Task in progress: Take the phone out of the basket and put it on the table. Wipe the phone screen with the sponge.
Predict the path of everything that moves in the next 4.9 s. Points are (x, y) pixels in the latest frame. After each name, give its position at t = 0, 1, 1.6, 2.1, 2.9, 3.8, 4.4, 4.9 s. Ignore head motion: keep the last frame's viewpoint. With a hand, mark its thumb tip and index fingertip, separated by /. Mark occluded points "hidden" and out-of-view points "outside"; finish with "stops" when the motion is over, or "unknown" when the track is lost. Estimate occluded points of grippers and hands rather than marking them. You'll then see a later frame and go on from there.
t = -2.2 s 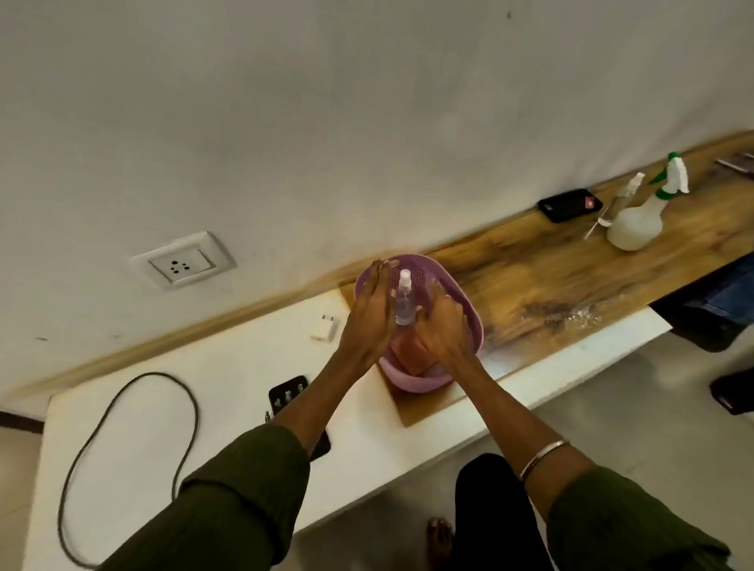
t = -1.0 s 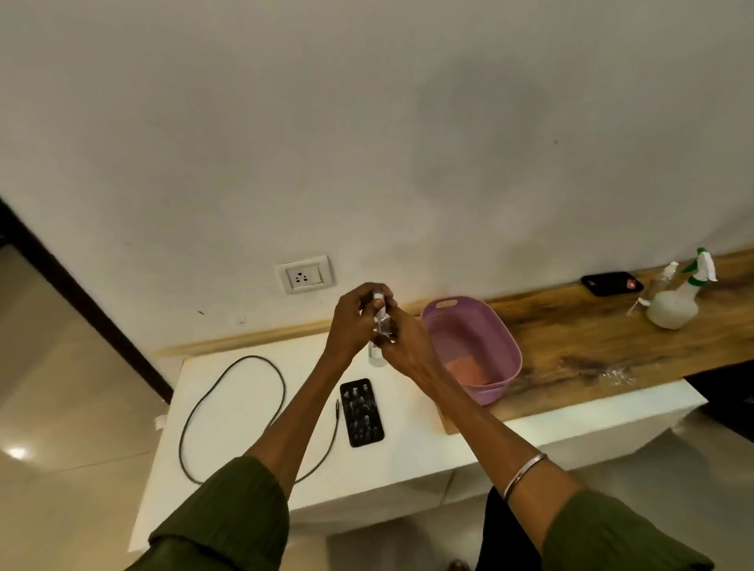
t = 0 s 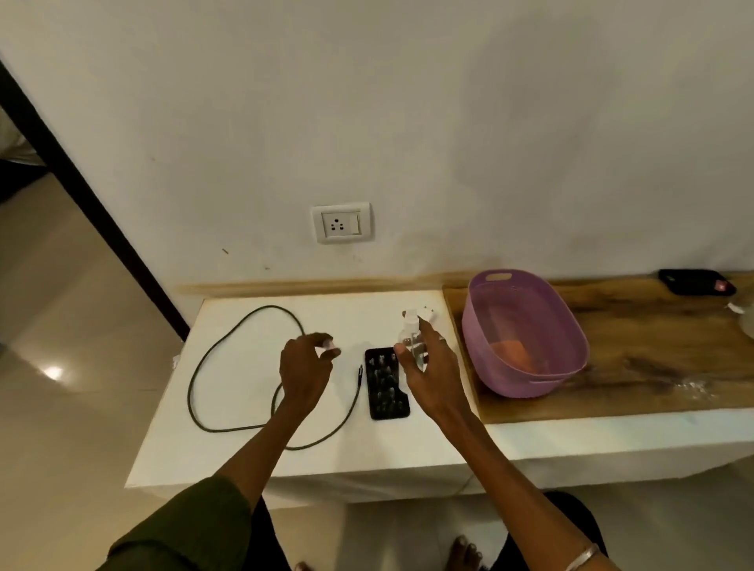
small clear spray bottle: (415, 341) (429, 360) (439, 369) (435, 352) (413, 366) (404, 387) (409, 389) (434, 351)
clear spray bottle cap: (329, 345) hidden hidden hidden (381, 325) (396, 320) (397, 327) (433, 298)
left hand: (338, 350)/(334, 344) (383, 425)/(374, 348) (381, 426)/(370, 345) (381, 423)/(370, 344) (391, 328)/(388, 321) (395, 319)/(406, 313) (398, 322)/(412, 323) (401, 318)/(408, 305)
right hand: (399, 346)/(413, 317) (413, 372)/(423, 332) (449, 386)/(443, 345) (440, 369)/(442, 324) (396, 367)/(410, 341) (395, 340)/(384, 342) (397, 346)/(383, 348) (430, 317)/(423, 308)

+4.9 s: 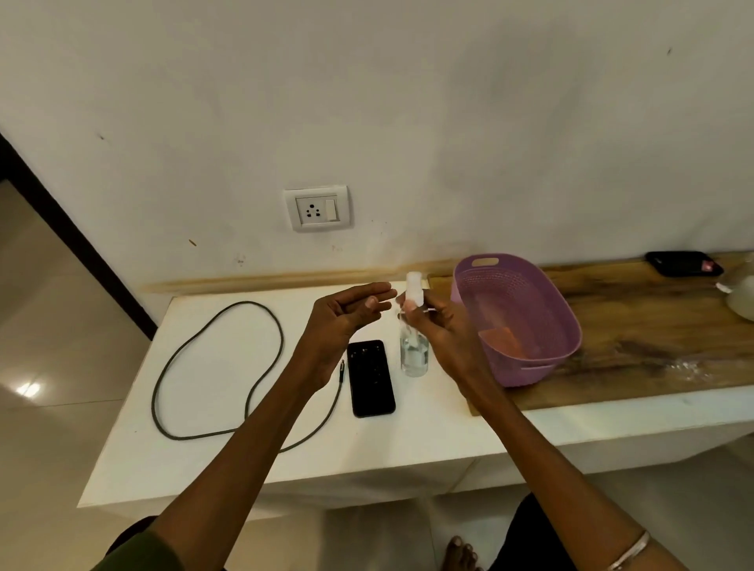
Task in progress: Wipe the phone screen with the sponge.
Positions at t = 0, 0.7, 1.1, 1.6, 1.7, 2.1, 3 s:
small clear spray bottle: (413, 332) (485, 259) (479, 282) (479, 289) (479, 289) (476, 295) (476, 295)
clear spray bottle cap: (413, 280) (501, 225) (493, 257) (496, 266) stops
orange sponge: (503, 343) (503, 343) (503, 343) (503, 343) (503, 343) (490, 336) (466, 270)
left hand: (378, 302)/(387, 289) (362, 319)/(369, 310) (365, 368)/(347, 325) (367, 416)/(348, 325) stops
right hand: (410, 300)/(402, 291) (488, 243)/(487, 233) (483, 273)/(484, 264) (485, 281)/(486, 276) (484, 282)/(487, 276) (497, 336)/(504, 332) (474, 278)/(476, 270)

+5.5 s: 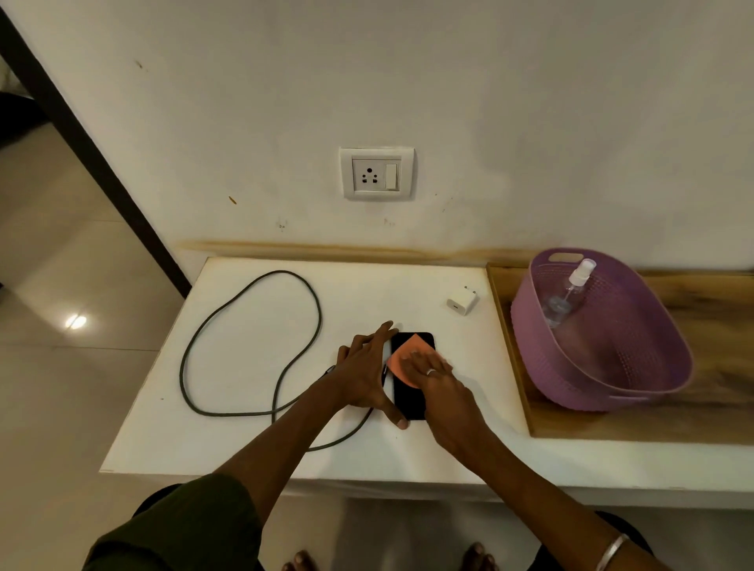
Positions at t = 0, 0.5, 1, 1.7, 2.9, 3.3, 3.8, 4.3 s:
orange sponge: hidden (429, 357) (418, 377) (426, 384) (439, 415) (432, 362) (409, 338) (405, 352)

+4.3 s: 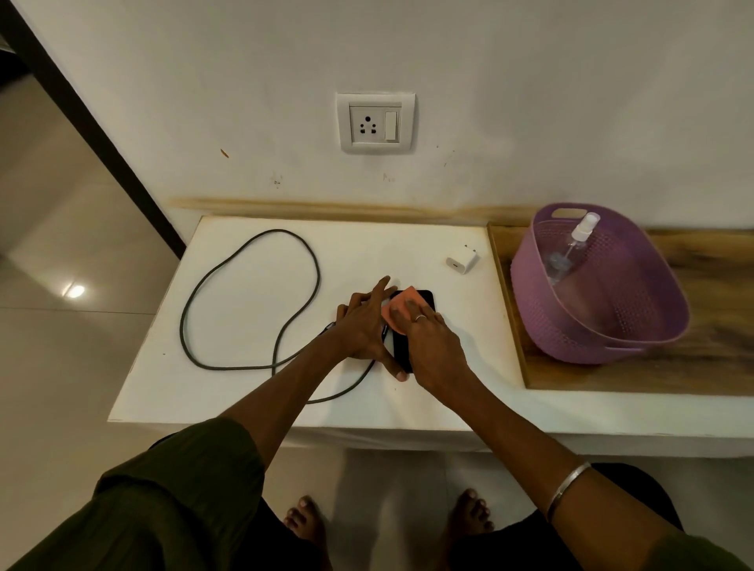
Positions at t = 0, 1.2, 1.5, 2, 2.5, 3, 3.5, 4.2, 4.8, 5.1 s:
orange sponge: (404, 308) (430, 369) (436, 351) (431, 296) (414, 297) (408, 322) (424, 361) (431, 298) (421, 301) (410, 321)
left hand: (406, 377)/(392, 280) (409, 378)/(398, 285) (411, 380)/(400, 288) (409, 378)/(401, 291) (411, 377)/(392, 274) (411, 377)/(397, 275) (409, 378)/(398, 279) stops
right hand: (389, 348)/(405, 307) (439, 416)/(435, 362) (441, 394)/(441, 342) (418, 315)/(434, 297) (404, 319)/(410, 293) (409, 359)/(406, 318) (428, 404)/(417, 352) (424, 321)/(437, 291) (413, 334)/(422, 293) (408, 364)/(389, 318)

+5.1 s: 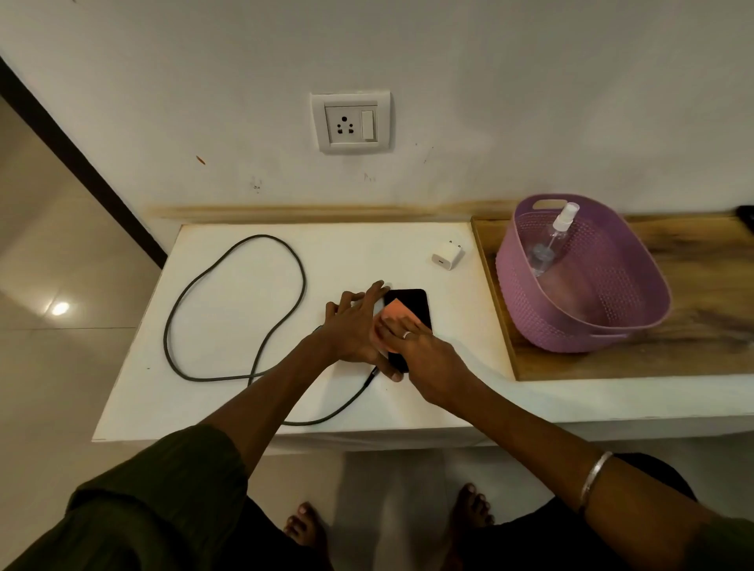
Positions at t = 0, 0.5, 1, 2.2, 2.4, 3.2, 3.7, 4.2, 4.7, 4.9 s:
orange sponge: (398, 320) (399, 334) (403, 345) (428, 358) (426, 336) (429, 326) (417, 360) (403, 325) (402, 295) (413, 284)
right hand: (399, 364)/(377, 319) (407, 371)/(391, 321) (411, 379)/(395, 336) (440, 399)/(428, 349) (428, 376)/(427, 330) (425, 359)/(431, 322) (426, 401)/(415, 351) (397, 366)/(396, 316) (403, 319)/(393, 294) (437, 302)/(422, 268)

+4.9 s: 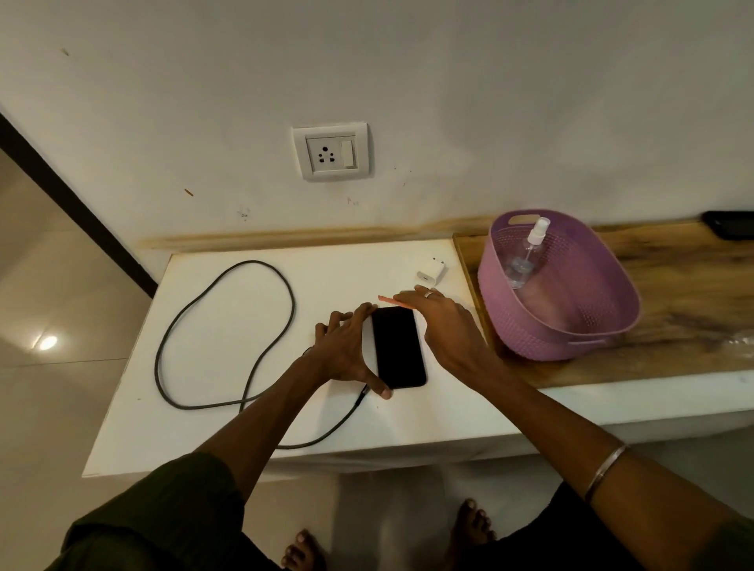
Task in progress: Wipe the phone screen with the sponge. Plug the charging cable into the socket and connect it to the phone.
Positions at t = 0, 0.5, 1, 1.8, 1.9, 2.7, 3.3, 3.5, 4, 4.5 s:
orange sponge: (397, 303) (534, 251) (529, 299) (540, 305) stops
black charging cable: (214, 281) (214, 281) (214, 281) (214, 281) (214, 281) (209, 285) (220, 321) (213, 291) (212, 291) (217, 284)
white charger adapter: (430, 272) (430, 272) (430, 272) (430, 272) (430, 272) (431, 278) (371, 202) (367, 193) (367, 202) (373, 205)
left hand: (392, 394)/(375, 307) (392, 395)/(372, 305) (392, 394)/(373, 305) (320, 328)/(318, 308) (303, 336)/(310, 329) (284, 324)/(289, 317) (296, 227)/(305, 213) (309, 206)/(315, 191) (313, 212)/(328, 191) (330, 224)/(335, 186)
right hand: (421, 319)/(405, 287) (547, 261)/(537, 236) (521, 306)/(521, 306) (490, 232)/(467, 212) (460, 250)/(436, 223) (449, 290)/(428, 270) (372, 223)/(354, 179) (365, 210)/(342, 160) (368, 221)/(346, 165) (376, 227)/(350, 177)

